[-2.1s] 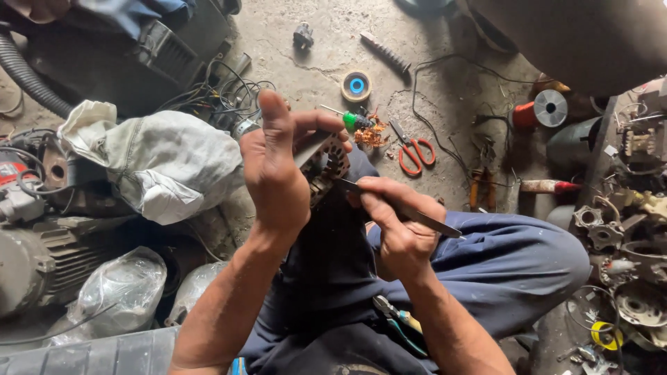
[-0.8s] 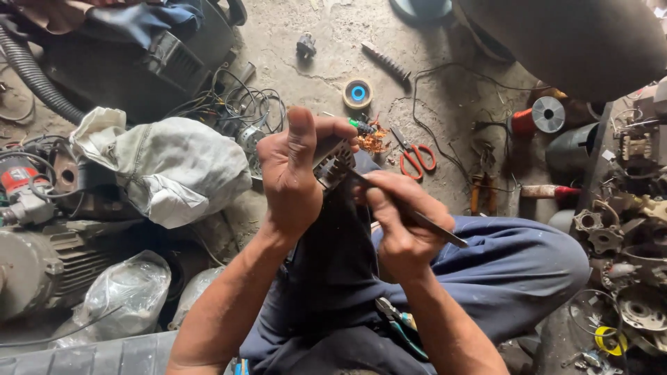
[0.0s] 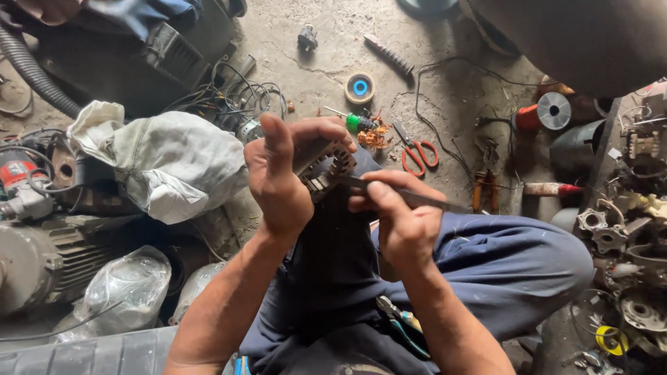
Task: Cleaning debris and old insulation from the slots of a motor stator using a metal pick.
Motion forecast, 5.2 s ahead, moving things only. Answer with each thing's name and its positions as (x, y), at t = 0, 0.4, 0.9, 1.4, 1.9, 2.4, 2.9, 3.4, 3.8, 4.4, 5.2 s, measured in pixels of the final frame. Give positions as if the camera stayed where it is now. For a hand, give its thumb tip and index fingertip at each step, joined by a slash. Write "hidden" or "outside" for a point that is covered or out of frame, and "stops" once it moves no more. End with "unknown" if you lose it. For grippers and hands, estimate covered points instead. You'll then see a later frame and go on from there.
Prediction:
square slotted metal motor stator: (322, 169) (319, 168) (329, 166) (323, 166) (321, 171) (341, 163) (344, 167) (337, 169) (343, 160) (343, 155) (332, 159)
thin flat metal pick: (402, 195) (403, 209) (348, 211) (381, 224) (428, 201) (401, 209) (386, 223) (409, 233) (402, 222) (393, 218) (417, 209)
left hand: (262, 127)/(341, 140) (247, 116)/(330, 134) (299, 134)/(358, 149) (282, 123)/(349, 145) (316, 152)/(345, 139) (329, 171)/(353, 151) (337, 168)/(359, 154) (325, 137)/(365, 138) (328, 116)/(373, 135) (318, 86)/(375, 128) (292, 108)/(356, 121)
right hand: (378, 191)/(370, 180) (368, 205)/(367, 191) (364, 211)/(338, 172) (366, 197)/(361, 181) (414, 183)/(406, 168) (375, 202)/(372, 181) (359, 197)/(354, 183) (376, 216)/(371, 203) (362, 204)/(363, 192) (362, 199)/(357, 188) (388, 202)/(390, 188)

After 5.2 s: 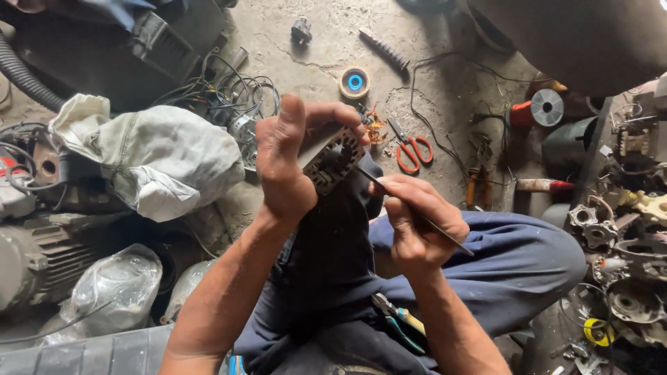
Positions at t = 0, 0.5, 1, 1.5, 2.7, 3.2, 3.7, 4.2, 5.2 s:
thin flat metal pick: (415, 210) (378, 216) (402, 214) (398, 212) (397, 227) (387, 239) (405, 220) (373, 238) (401, 209)
left hand: (289, 105)/(356, 119) (299, 127)/(359, 131) (260, 130)/(342, 139) (274, 158)/(341, 151) (306, 127)/(324, 140) (320, 133)/(335, 131) (317, 128)/(334, 131) (338, 135)/(349, 131) (314, 124)/(332, 124)
right hand: (385, 202)/(388, 188) (364, 202)/(362, 192) (379, 203)/(375, 193) (384, 201)/(375, 188) (372, 210)/(371, 201) (369, 206)/(361, 197) (373, 214)/(372, 201) (348, 205)/(343, 188) (371, 199)/(367, 189)

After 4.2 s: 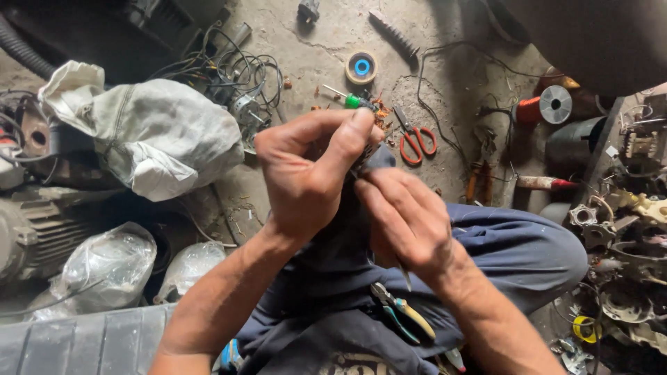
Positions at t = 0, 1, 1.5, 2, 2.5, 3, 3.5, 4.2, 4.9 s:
square slotted metal motor stator: (362, 158) (347, 158) (354, 165) (349, 176) (426, 210) (483, 238) (398, 183) (350, 149) (341, 157)
thin flat metal pick: (388, 234) (415, 206) (409, 222) (478, 231) (467, 226) (512, 254) (451, 254) (437, 209) (403, 230)
left hand: (361, 125)/(372, 121) (337, 111)/(355, 113) (354, 128)/(368, 124) (322, 123)/(345, 147) (358, 188)/(371, 155) (326, 88)/(293, 86) (368, 200)/(387, 166) (357, 157)/(353, 134) (324, 166)/(341, 94)
right hand: (362, 199)/(359, 181) (384, 193)/(381, 183) (373, 197)/(370, 185) (462, 226)/(464, 192) (435, 228)/(426, 200) (487, 254)/(473, 232) (432, 202)/(431, 212) (419, 203)/(406, 180) (362, 199)/(367, 187)

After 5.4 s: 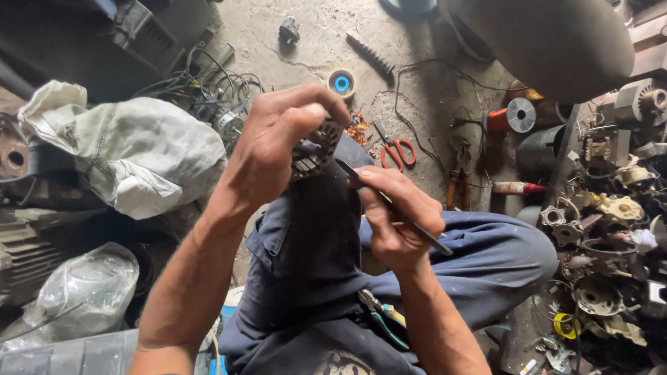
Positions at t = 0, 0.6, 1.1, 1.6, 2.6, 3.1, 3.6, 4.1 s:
square slotted metal motor stator: (313, 148) (323, 155) (331, 160) (327, 153) (347, 139) (338, 146) (329, 154) (337, 154)
thin flat metal pick: (394, 206) (407, 215) (391, 205) (367, 200) (387, 209) (396, 207) (395, 221) (378, 235)
left hand: (314, 116)/(346, 129) (320, 115)/(354, 119) (327, 143)/(351, 128) (324, 116)/(355, 113) (358, 92)/(359, 142) (354, 110)/(371, 139) (336, 117)/(371, 136) (338, 121)/(369, 135)
right hand: (362, 194)/(361, 176) (377, 200)/(380, 184) (357, 191)/(358, 173) (356, 183)/(342, 176) (353, 179)/(349, 176) (360, 182)/(357, 177) (363, 208)/(366, 198) (355, 199)/(343, 190)

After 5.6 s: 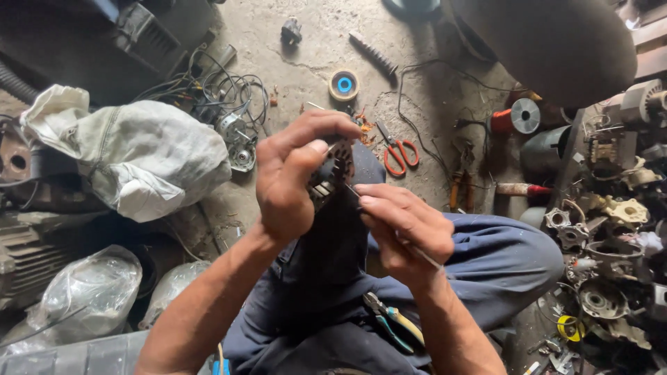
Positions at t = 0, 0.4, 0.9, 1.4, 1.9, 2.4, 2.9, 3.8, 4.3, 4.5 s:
square slotted metal motor stator: (330, 173) (336, 180) (333, 182) (329, 185) (362, 178) (380, 191) (418, 214) (392, 193) stops
thin flat metal pick: (395, 230) (417, 242) (421, 240) (421, 237) (391, 252) (490, 250) (484, 285) (489, 283) (472, 282) (471, 278)
left hand: (321, 148)/(359, 133) (332, 163)/(373, 155) (328, 159)/(370, 155) (322, 158)/(367, 151) (354, 165)/(388, 162) (360, 154)/(415, 155) (404, 207)/(452, 197) (404, 125)/(433, 174) (376, 110)/(426, 157) (381, 113)/(426, 161)
right hand: (362, 210)/(363, 203) (375, 217)/(377, 213) (377, 221)/(377, 215) (379, 223)/(378, 217) (354, 206)/(346, 210) (464, 239)/(466, 220) (447, 255)/(455, 242) (462, 262)/(465, 247) (423, 255)/(428, 242) (432, 262)/(438, 249)

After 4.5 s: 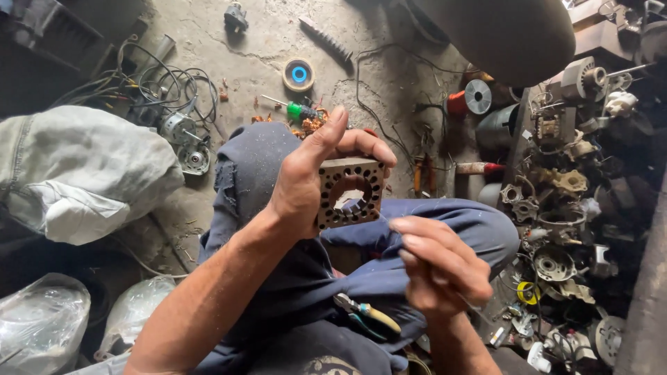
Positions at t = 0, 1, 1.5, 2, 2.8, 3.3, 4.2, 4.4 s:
square slotted metal motor stator: (350, 194) (345, 192) hidden hidden (312, 199) (317, 187) (300, 187) (302, 195)
thin flat metal pick: (440, 273) (439, 235) (384, 219) (370, 229) (349, 245) (362, 222) (376, 228) (366, 229)
left hand: (334, 112)/(386, 159) (343, 112)/(382, 168) (338, 119)/(342, 163) (368, 144)/(338, 171) (315, 216)/(330, 183) (309, 153)/(334, 161) (252, 159)/(305, 157) (261, 183)/(314, 172)
right hand: (401, 260)/(406, 247) (406, 236)/(411, 221) (346, 209)/(346, 198) (336, 195)/(331, 193) (314, 215)/(317, 208) (331, 213)/(326, 196) (349, 215)/(346, 200) (336, 212)/(336, 197)

